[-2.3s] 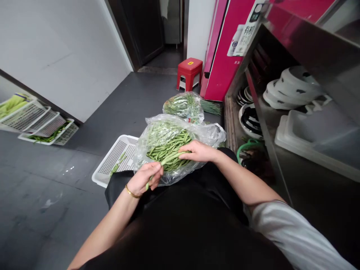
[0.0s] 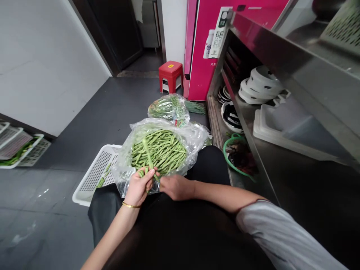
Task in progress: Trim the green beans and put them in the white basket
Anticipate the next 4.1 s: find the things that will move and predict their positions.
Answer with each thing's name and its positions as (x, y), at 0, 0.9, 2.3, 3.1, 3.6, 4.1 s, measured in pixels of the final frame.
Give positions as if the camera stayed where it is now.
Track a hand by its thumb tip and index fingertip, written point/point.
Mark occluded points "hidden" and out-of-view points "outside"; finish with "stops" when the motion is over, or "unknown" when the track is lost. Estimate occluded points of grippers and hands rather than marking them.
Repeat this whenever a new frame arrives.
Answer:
handful of green beans: (143, 173) (155, 193) (139, 180) (137, 181) (134, 186) (150, 194)
long green bean: (150, 159) (160, 178) hidden hidden hidden hidden
long green bean: hidden hidden hidden (137, 168) (147, 170) (159, 174)
left hand: (155, 169)/(155, 169) (159, 200)/(158, 199) (150, 178)/(149, 177) (145, 173)/(146, 170) (144, 181)/(149, 180) (158, 193)/(159, 192)
right hand: (161, 190)/(164, 189) (162, 187)/(168, 189) (171, 149)/(176, 151) (158, 173)/(162, 179) (157, 172)/(156, 165) (157, 182)/(166, 180)

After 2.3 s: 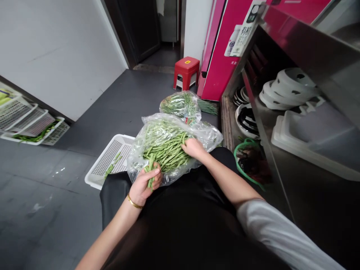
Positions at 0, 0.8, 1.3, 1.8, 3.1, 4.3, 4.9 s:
handful of green beans: (150, 171) (149, 171) (146, 176) (160, 186) (155, 182) (161, 177) (153, 171)
long green bean: hidden (149, 159) (158, 162) (169, 168) hidden hidden hidden
left hand: (161, 170)/(160, 169) (157, 165)/(157, 162) (155, 172)/(159, 172) (167, 186)/(168, 185) (159, 182)/(162, 179) (173, 182)/(169, 177) (164, 173)/(158, 169)
right hand: (182, 145)/(185, 147) (169, 167)/(173, 173) (168, 166)/(167, 159) (168, 175)/(176, 175) (176, 160)/(177, 164) (167, 165)/(168, 164) (162, 187)/(169, 187)

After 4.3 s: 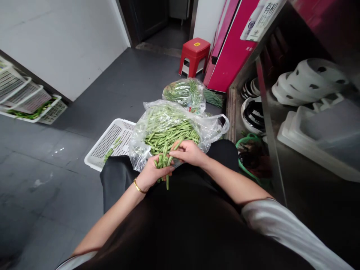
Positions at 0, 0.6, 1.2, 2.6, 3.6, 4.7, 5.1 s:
handful of green beans: (163, 163) (155, 156) (162, 163) (151, 156) (155, 160) (132, 149) (117, 143)
left hand: (175, 169)/(171, 164) (166, 160)/(160, 155) (173, 171)/(169, 164) (163, 155)/(157, 153) (165, 157)/(160, 157) (145, 152)/(139, 147) (107, 133)/(97, 129)
right hand: (170, 152)/(170, 151) (164, 173)/(170, 173) (173, 163)/(177, 164) (173, 163)/(175, 164) (162, 173)/(161, 170) (178, 139)/(180, 149) (185, 132)/(187, 132)

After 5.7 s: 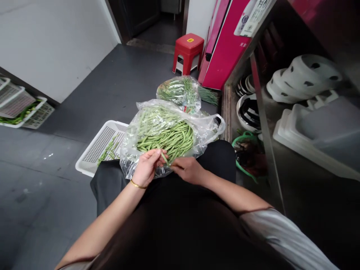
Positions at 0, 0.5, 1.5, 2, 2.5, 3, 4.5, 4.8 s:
handful of green beans: (165, 158) (162, 171) (165, 180) (136, 170) (152, 175) (149, 170) (152, 183) (155, 185)
long green bean: hidden hidden hidden hidden (173, 158) (153, 155) (165, 165) (166, 177)
left hand: (163, 149)/(167, 151) (168, 167)/(170, 167) (164, 182)/(169, 182) (136, 163)/(143, 160) (164, 155)/(169, 156) (162, 154)/(164, 160) (159, 169)/(162, 178) (165, 182)/(163, 186)
right hand: (170, 169)/(172, 173) (164, 157)/(170, 156) (169, 183)/(175, 185) (177, 155)/(175, 154) (174, 159)/(173, 154) (168, 172)/(174, 172) (162, 173)/(166, 171) (171, 177)/(180, 179)

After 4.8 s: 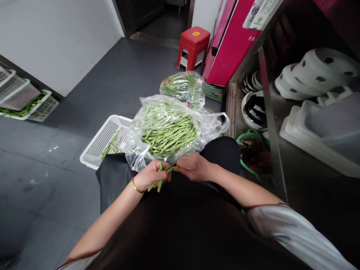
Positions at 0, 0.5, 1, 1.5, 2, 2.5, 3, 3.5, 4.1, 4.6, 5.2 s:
handful of green beans: (160, 177) (148, 167) (160, 167) (152, 161) (156, 167) (160, 158) (165, 165) (149, 165) (157, 161) (154, 160) (153, 157)
long green bean: hidden hidden (172, 162) (148, 150) (171, 146) (169, 153) hidden hidden hidden hidden hidden
long green bean: hidden hidden hidden hidden hidden hidden hidden hidden (174, 157) (167, 148) (165, 145)
left hand: (170, 174)/(167, 179) (149, 158)/(149, 168) (170, 155)/(173, 159) (167, 158)/(166, 155) (166, 160)/(170, 164) (167, 153)/(167, 154) (171, 169)/(171, 170) (161, 160)/(156, 160) (170, 155)/(169, 159) (166, 151)/(168, 148) (165, 152)/(162, 150)
right hand: (176, 170)/(184, 172) (177, 147)/(177, 139) (174, 166)/(175, 165) (181, 145)/(184, 150) (173, 144)/(171, 144) (167, 157)/(170, 159) (174, 169)/(180, 172) (172, 138)/(169, 138) (181, 164)/(185, 164) (172, 171)/(176, 170) (171, 166)/(172, 166)

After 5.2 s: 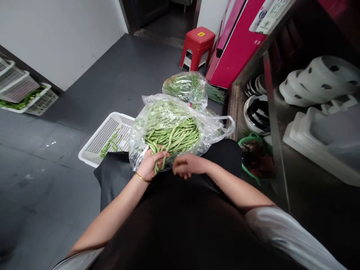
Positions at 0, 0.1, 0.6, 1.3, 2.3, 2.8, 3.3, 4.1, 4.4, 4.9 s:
handful of green beans: (156, 157) (158, 160) (153, 156) (163, 173) (165, 157) (162, 164) (157, 164) (156, 157) (160, 159) (171, 174)
long green bean: (169, 146) (173, 149) (166, 148) (174, 169) hidden hidden hidden hidden hidden hidden
long green bean: hidden hidden hidden hidden (180, 158) (174, 152) (184, 146) (172, 157) (170, 163) hidden
left hand: (169, 153)/(165, 151) (169, 156)/(168, 153) (164, 152)/(162, 148) (172, 183)/(174, 176) (177, 151)/(171, 152) (173, 166)/(168, 160) (167, 158)/(162, 157) (170, 157)/(162, 146) (172, 160)/(167, 154) (179, 182)/(179, 171)
right hand: (174, 167)/(174, 168) (174, 147)/(172, 146) (165, 161)/(169, 167) (174, 175)/(178, 183) (189, 167)/(185, 165) (190, 193)/(193, 196) (184, 143)/(187, 148) (169, 166)/(174, 166) (168, 174)/(174, 168) (184, 173)/(188, 180)

